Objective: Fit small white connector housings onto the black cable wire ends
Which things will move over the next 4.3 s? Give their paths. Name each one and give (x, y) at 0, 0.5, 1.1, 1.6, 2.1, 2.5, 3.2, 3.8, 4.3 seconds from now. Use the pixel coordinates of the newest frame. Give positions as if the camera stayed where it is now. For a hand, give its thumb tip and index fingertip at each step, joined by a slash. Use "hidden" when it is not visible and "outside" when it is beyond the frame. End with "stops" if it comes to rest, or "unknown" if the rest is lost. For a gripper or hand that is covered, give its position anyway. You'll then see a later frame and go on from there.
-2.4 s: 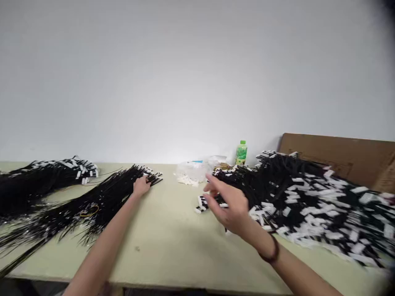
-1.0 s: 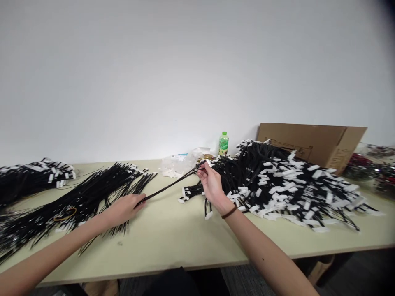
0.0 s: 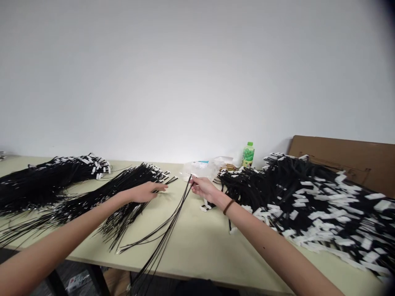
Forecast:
bunch of thin black wires: (173, 217) (172, 228) (173, 228) (173, 227) (173, 229) (172, 227) (170, 232) (171, 233) (174, 231)
left hand: (156, 196)/(170, 189) (190, 193)/(190, 195) (178, 194)/(179, 191) (177, 189)/(178, 190) (179, 194)/(178, 190) (178, 187)/(177, 189) (180, 197)/(182, 197) (182, 197)/(182, 200) (183, 194)/(181, 195)
right hand: (191, 176)/(191, 182) (183, 188)/(188, 197) (190, 187)/(192, 183) (189, 188)/(190, 184) (190, 196)/(189, 194) (192, 193)/(189, 195) (188, 193)/(186, 194) (186, 194)/(185, 197) (183, 200)/(180, 198)

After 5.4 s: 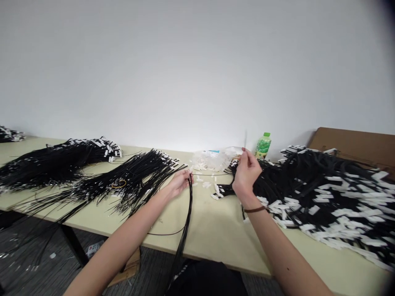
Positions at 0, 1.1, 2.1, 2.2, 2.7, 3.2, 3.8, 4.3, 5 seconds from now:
small white connector housing: (191, 170) (190, 167) (190, 167) (190, 167) (196, 174) stops
left hand: (193, 172)/(191, 174) (192, 169)/(190, 170) (192, 168)/(191, 171) (193, 168)/(191, 172) (197, 173)/(195, 177) stops

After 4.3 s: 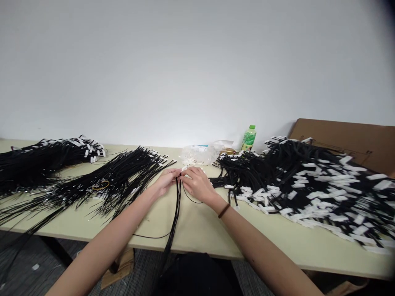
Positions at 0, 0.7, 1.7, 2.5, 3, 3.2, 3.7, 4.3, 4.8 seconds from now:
small white connector housing: (183, 169) (184, 169) (182, 170) (176, 164) (176, 163) (175, 163) (176, 163) (175, 163) (179, 164)
left hand: (184, 172)/(184, 173) (185, 173)/(184, 173) (182, 170)/(181, 173) (178, 165)/(176, 168) (177, 164)/(175, 168) (177, 164)/(175, 167) (177, 164)/(175, 167) (177, 164)/(176, 167) (180, 165)/(179, 170)
right hand: (183, 181)/(181, 180) (182, 182)/(180, 182) (215, 155)/(211, 153) (195, 173)/(195, 178) unknown

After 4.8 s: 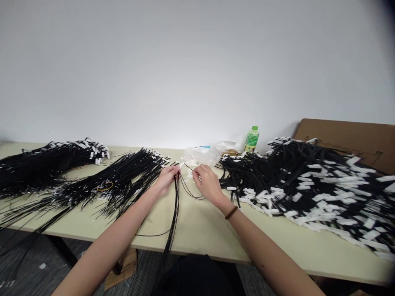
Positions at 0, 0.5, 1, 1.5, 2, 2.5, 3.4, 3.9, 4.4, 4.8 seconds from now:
small white connector housing: (181, 165) (188, 172) (188, 172) (185, 170) (186, 171) (186, 171) (182, 169) stops
left hand: (182, 167)/(181, 171) (188, 173)/(187, 178) (188, 173)/(187, 177) (185, 172)/(186, 173) (186, 173)/(187, 174) (187, 174)/(187, 174) (182, 170)/(182, 171) stops
right hand: (195, 173)/(195, 176) (194, 174)/(194, 179) (196, 173)/(194, 173) (188, 182)/(183, 179) (186, 181)/(183, 181) (186, 181)/(184, 181) (222, 152)/(220, 156) (225, 154)/(223, 151) (218, 155)/(213, 154) (211, 158)/(207, 158)

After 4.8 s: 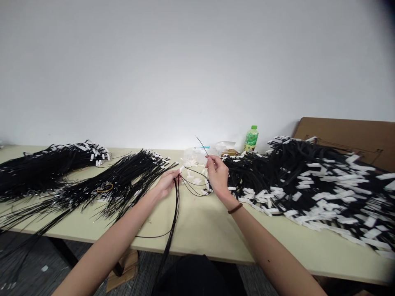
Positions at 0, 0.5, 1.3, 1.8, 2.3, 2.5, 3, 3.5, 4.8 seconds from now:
right hand: (210, 158)/(206, 158) (208, 160)/(204, 160) (205, 161)/(201, 161) (204, 161)/(200, 162) (203, 163)/(198, 163) (202, 163)/(198, 164) (201, 164)/(196, 165) (200, 165)/(195, 166) (202, 163)/(197, 163)

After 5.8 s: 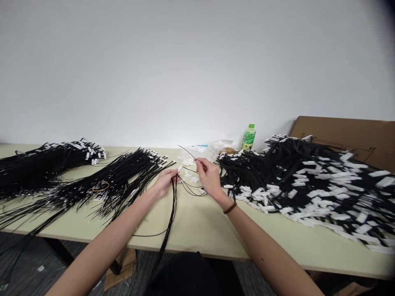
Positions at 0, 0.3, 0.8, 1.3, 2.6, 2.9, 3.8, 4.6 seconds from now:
right hand: (198, 162)/(194, 162) (198, 163)/(193, 163) (197, 163)/(193, 163) (197, 163)/(193, 163) (196, 163)/(192, 164) (195, 164)/(191, 164) (200, 160)/(195, 160) (228, 149)/(226, 150)

